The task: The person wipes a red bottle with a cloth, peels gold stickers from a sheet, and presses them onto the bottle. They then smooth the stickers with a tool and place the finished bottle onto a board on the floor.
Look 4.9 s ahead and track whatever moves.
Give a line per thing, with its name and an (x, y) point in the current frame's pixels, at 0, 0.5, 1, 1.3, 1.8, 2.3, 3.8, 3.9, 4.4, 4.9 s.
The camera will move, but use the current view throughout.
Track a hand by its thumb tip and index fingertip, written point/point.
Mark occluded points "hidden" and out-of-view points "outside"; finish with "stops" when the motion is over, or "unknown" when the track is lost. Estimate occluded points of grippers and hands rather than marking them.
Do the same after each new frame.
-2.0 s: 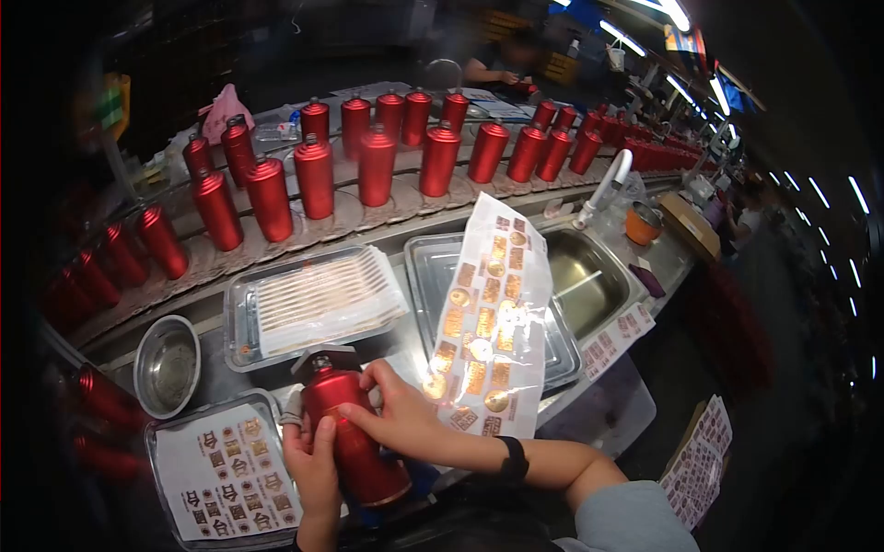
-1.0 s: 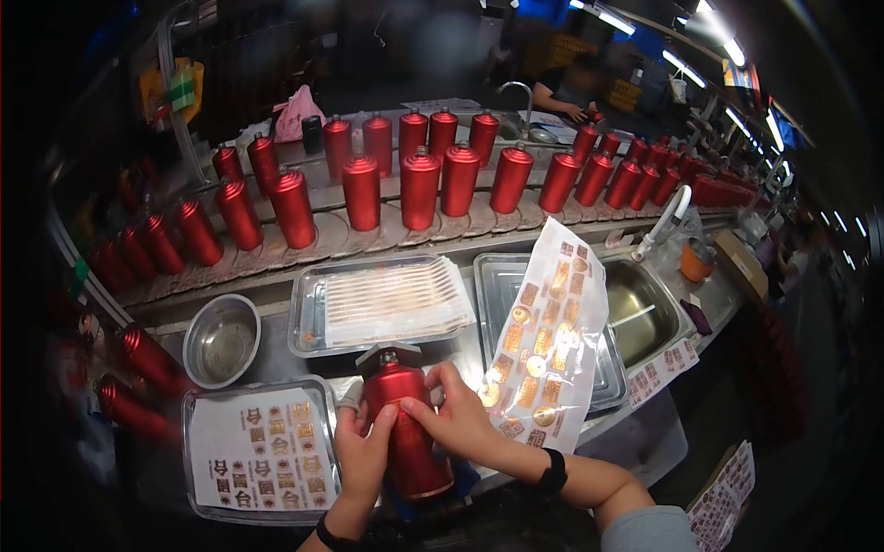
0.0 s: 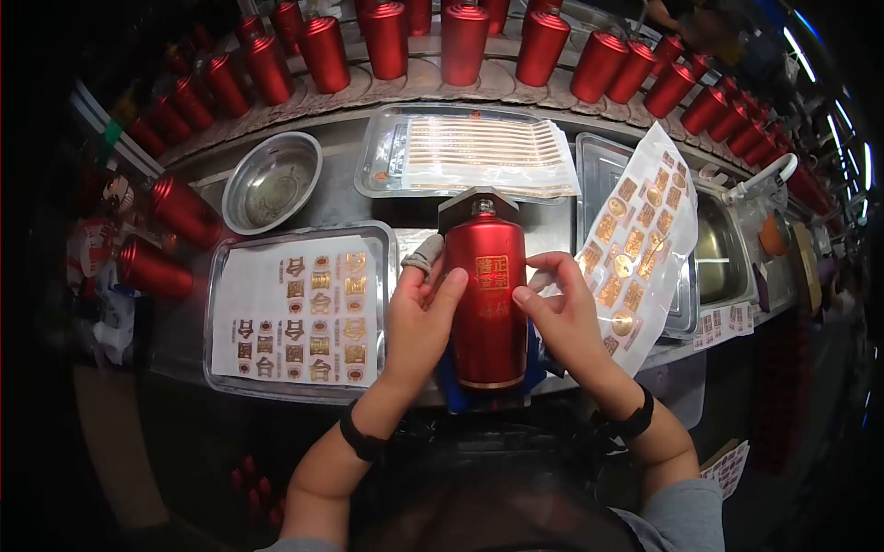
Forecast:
red bottle with square gold label: (486, 301) (475, 295) (430, 277) (414, 267) (416, 261) (420, 261) (397, 270) stops
small blue scraper: hidden (528, 330) (528, 330) hidden hidden hidden (458, 305) (457, 314) (444, 236) (497, 254)
left hand: (459, 273)/(445, 242) (472, 275)/(446, 240) (428, 253)/(408, 227) (383, 234)/(377, 211) (410, 226)/(386, 191) (408, 240)/(382, 201) (387, 270)/(373, 224) (385, 266)/(369, 221) (376, 256)/(370, 223) (402, 246)/(398, 188)
right hand: (515, 294)/(529, 265) (480, 256)/(514, 241) (442, 234)/(476, 224) (446, 233)/(465, 219) (429, 272)/(472, 238) (442, 263)/(474, 241) (439, 308)/(413, 296) (435, 306)/(415, 286) (429, 246)/(406, 231) (474, 259)/(479, 242)

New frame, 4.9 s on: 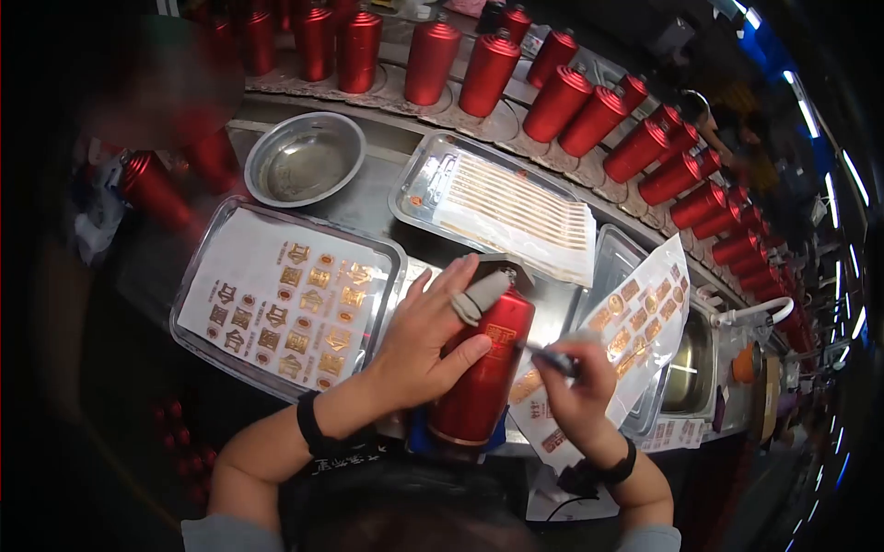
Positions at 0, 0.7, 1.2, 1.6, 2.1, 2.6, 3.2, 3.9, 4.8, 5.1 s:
red bottle with square gold label: (483, 366) (494, 379) (523, 379) (511, 378) (458, 439) (223, 508) (271, 512) stops
small blue scraper: (551, 359) (521, 334) hidden hidden hidden hidden hidden hidden hidden hidden
left hand: (487, 344)/(499, 286) (459, 397)/(470, 354) (456, 321)/(461, 311) (519, 294)/(516, 287) (475, 356)/(481, 335) (224, 515)/(202, 501) (266, 509)/(263, 518) (259, 520)/(259, 531) (281, 532)/(278, 536) (238, 521)/(235, 529)
right hand: (536, 363)/(548, 354) (531, 346)/(542, 334) (491, 429)/(507, 426) (518, 456)/(546, 410) (473, 492)/(503, 462) (337, 495)/(283, 460) (359, 482)/(325, 445) (362, 487)/(340, 451) (364, 481)/(342, 446) (351, 493)/(336, 457)

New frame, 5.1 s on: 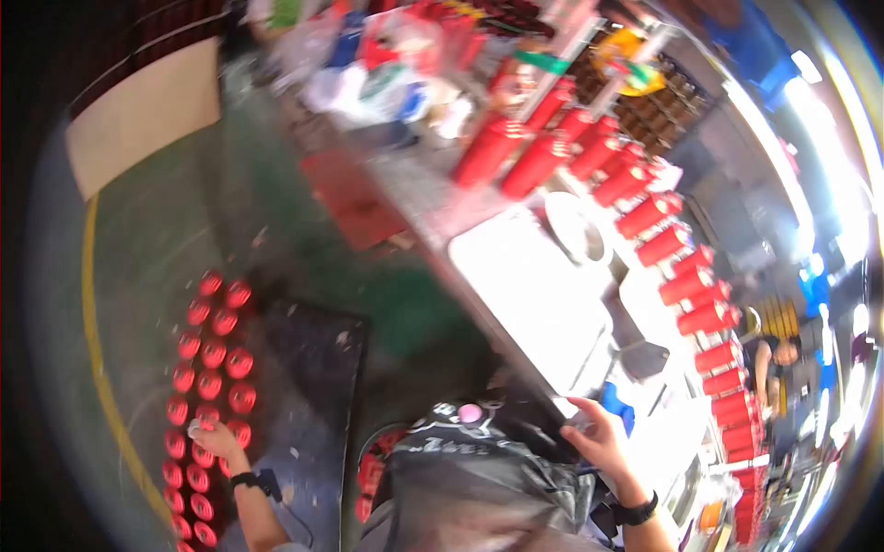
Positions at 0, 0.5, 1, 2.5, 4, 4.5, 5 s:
red bottle: (488, 152) (488, 152) (497, 150) (630, 391) (633, 386) (646, 380) (648, 382)
gold sticker with large Chinese characters: (553, 286) (553, 286) (553, 286) (553, 286) hidden hidden (659, 373)
left hand: (205, 416)/(192, 421) (528, 173)/(516, 136) (528, 147)/(516, 109) (663, 370)/(645, 343) (512, 218)/(514, 201) (650, 332)/(654, 317) (676, 356)/(679, 342)
right hand: (564, 432)/(571, 400) (645, 410)/(652, 386) (655, 428)/(661, 410) (622, 430)/(655, 400) (618, 426)/(652, 399) (633, 423)/(664, 390) (660, 402)/(662, 389)

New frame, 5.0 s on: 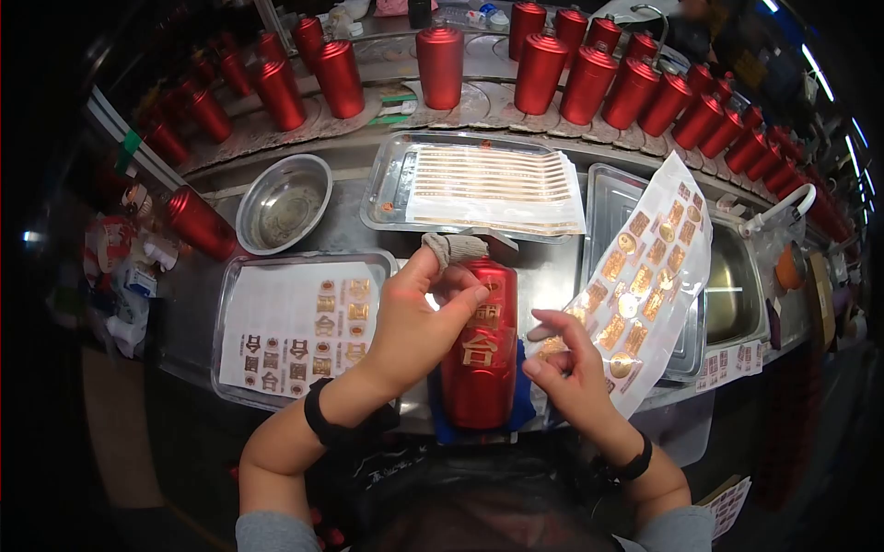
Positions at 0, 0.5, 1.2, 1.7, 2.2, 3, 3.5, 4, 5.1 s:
left hand: (481, 293)/(475, 257) (478, 286)/(475, 254) (473, 285)/(464, 252) (470, 284)/(460, 249) (453, 276)/(443, 244) (464, 292)/(443, 254) (453, 288)/(441, 259) (455, 292)/(439, 259) (463, 337)/(439, 287)
right hand: (519, 372)/(536, 317) (500, 343)/(524, 293) (482, 344)/(520, 291) (479, 344)/(519, 291) (478, 340)/(514, 289) (481, 285)/(500, 258) (486, 274)/(495, 257) (487, 287)/(498, 262) (499, 330)/(511, 291)

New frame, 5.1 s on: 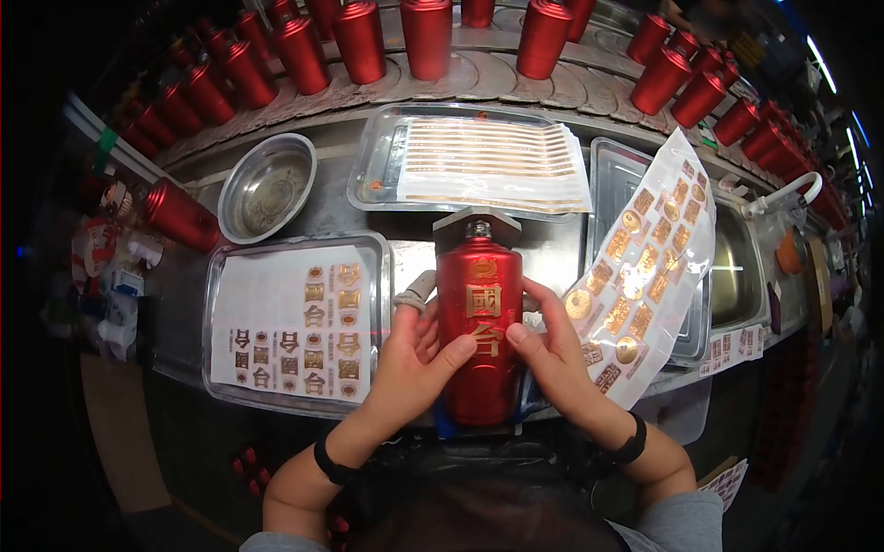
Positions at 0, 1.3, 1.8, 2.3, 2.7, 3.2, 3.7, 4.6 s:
small blue scraper: hidden hidden hidden hidden hidden hidden (575, 333) (482, 260)
left hand: (469, 337)/(438, 278) (482, 320)/(447, 268) (476, 302)/(446, 258) (478, 343)/(447, 288) (481, 344)/(447, 288) (479, 358)/(449, 294) (488, 362)/(450, 292) (479, 366)/(437, 291)
right hand: (509, 327)/(519, 280) (495, 316)/(518, 276) (508, 300)/(525, 274) (514, 342)/(521, 303) (514, 318)/(518, 302) (512, 352)/(518, 304) (565, 319)/(569, 291) (507, 257)/(508, 224)

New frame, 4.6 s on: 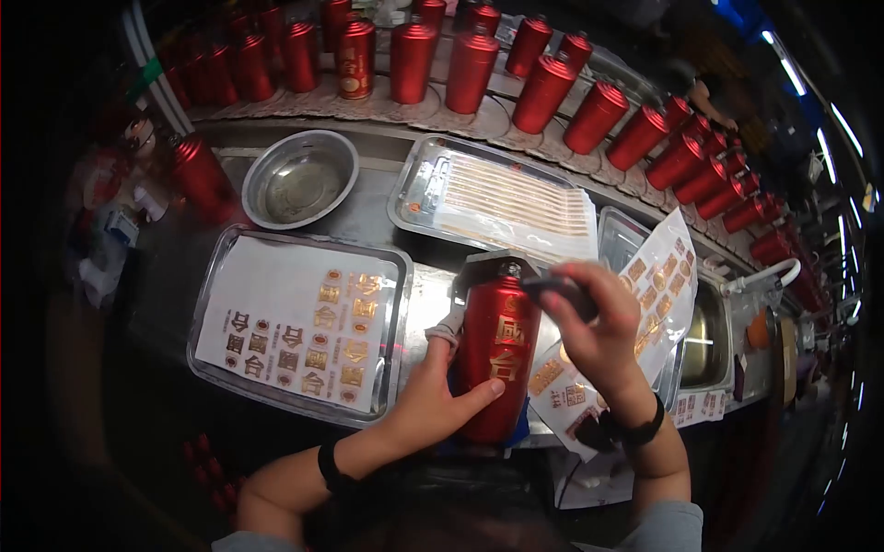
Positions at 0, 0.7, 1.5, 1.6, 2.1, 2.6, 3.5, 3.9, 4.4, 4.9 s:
red bottle: (495, 359) (495, 362) (498, 359) (496, 354) (501, 358) (514, 358) (510, 362) (503, 358) (501, 364) (498, 365)
small blue scraper: (555, 291) (519, 357) (553, 312) (518, 380) (563, 351) (565, 369) hidden hidden (544, 404) (499, 343)
gold sticker with large Chinese characters: (508, 339) (508, 335) (506, 339) (505, 335) (502, 337) (516, 332) (513, 337) (509, 337) (511, 341) (510, 320)
left hand: (498, 385)/(465, 315) (471, 359)/(466, 316) (482, 360)/(471, 321) (479, 357)/(466, 316) (497, 360)/(472, 312) (507, 384)/(536, 358) (504, 379)/(520, 345) (479, 353)/(494, 325) (502, 312)/(514, 280) (459, 420)/(471, 380)
right hand: (548, 294)/(557, 269) (528, 370)/(519, 346) (545, 325)/(550, 304) (520, 403)/(516, 395) (561, 344)/(572, 339) (566, 359)/(568, 350) (523, 368)/(535, 368) (522, 366)/(533, 369) (542, 358)/(541, 358) (502, 372)/(495, 357)

